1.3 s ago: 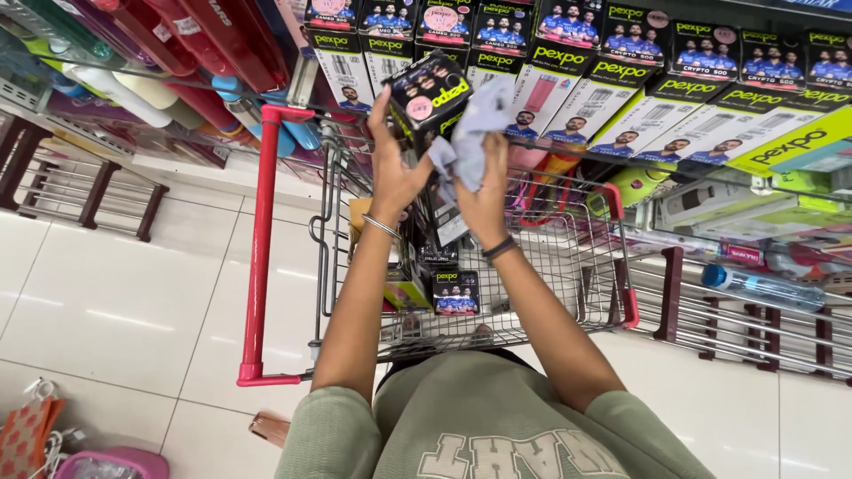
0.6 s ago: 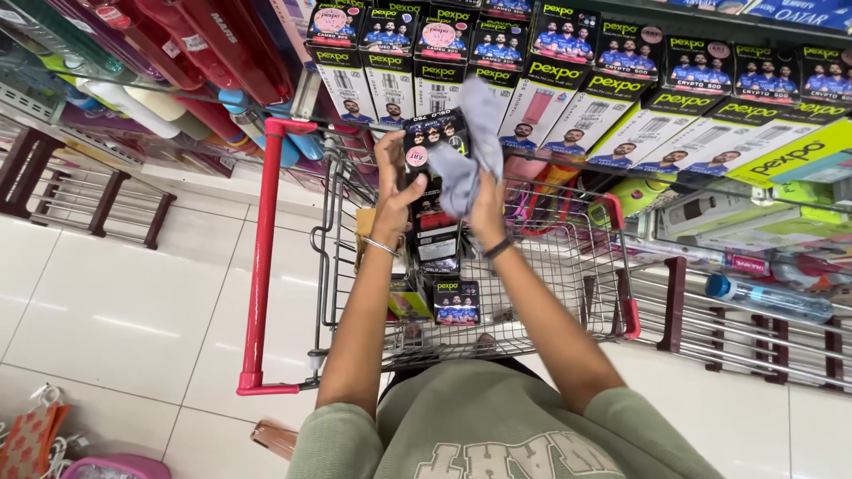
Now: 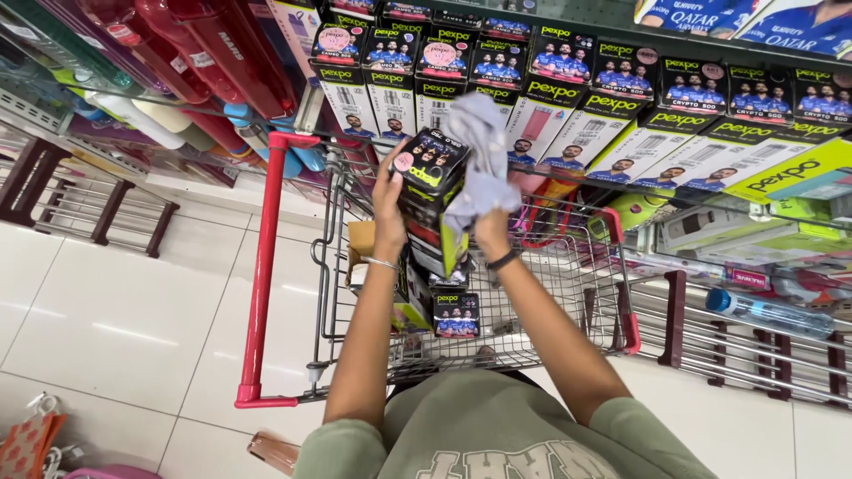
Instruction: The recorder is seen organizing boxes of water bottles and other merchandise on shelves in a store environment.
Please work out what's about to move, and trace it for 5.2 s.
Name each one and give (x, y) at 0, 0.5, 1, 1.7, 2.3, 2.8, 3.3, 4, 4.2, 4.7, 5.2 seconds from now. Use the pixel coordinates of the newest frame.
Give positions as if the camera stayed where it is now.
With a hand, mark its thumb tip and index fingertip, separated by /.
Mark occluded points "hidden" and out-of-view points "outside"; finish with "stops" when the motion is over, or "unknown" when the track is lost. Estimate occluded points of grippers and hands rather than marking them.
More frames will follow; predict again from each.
Pexpo Oslo 750 bottle box: (434, 197) (423, 198) (405, 202) (396, 197) (401, 188) (382, 171) (402, 159) (359, 157) (360, 167) (422, 111) outside
light grey-blue cleaning cloth: (482, 162) (464, 172) (457, 225) (443, 190) (460, 196) (481, 210) (484, 255) (467, 232) (451, 226) (463, 250) (463, 250)
left hand: (406, 178)/(409, 142) (438, 190)/(413, 158) (393, 195)/(386, 167) (425, 214)/(361, 197) (382, 220)/(381, 170) (356, 206)/(357, 161) (378, 190)/(376, 144) (351, 188)/(326, 136) (346, 198)/(328, 151) (403, 148)/(375, 55) outside
right hand: (479, 188)/(476, 176) (460, 180)/(454, 173) (455, 228)/(446, 221) (441, 193)/(434, 185) (454, 208)/(451, 194) (483, 222)/(475, 219) (492, 209)/(466, 212) (477, 215)/(472, 223) (444, 242)/(459, 228) (440, 206)/(474, 129) outside

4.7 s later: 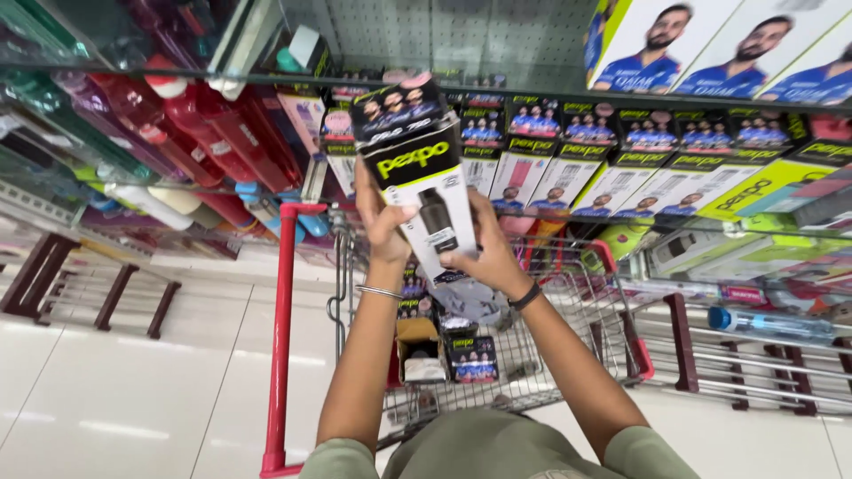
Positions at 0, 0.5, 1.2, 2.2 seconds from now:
Pexpo Oslo 750 bottle box: (418, 180) outside outside outside
left hand: (406, 212)/(375, 141) (514, 84)/outside (535, 23)/outside (576, 47)/outside
right hand: (442, 259)/(464, 190) (544, 53)/outside (552, 43)/(601, 2) (587, 70)/(638, 28)

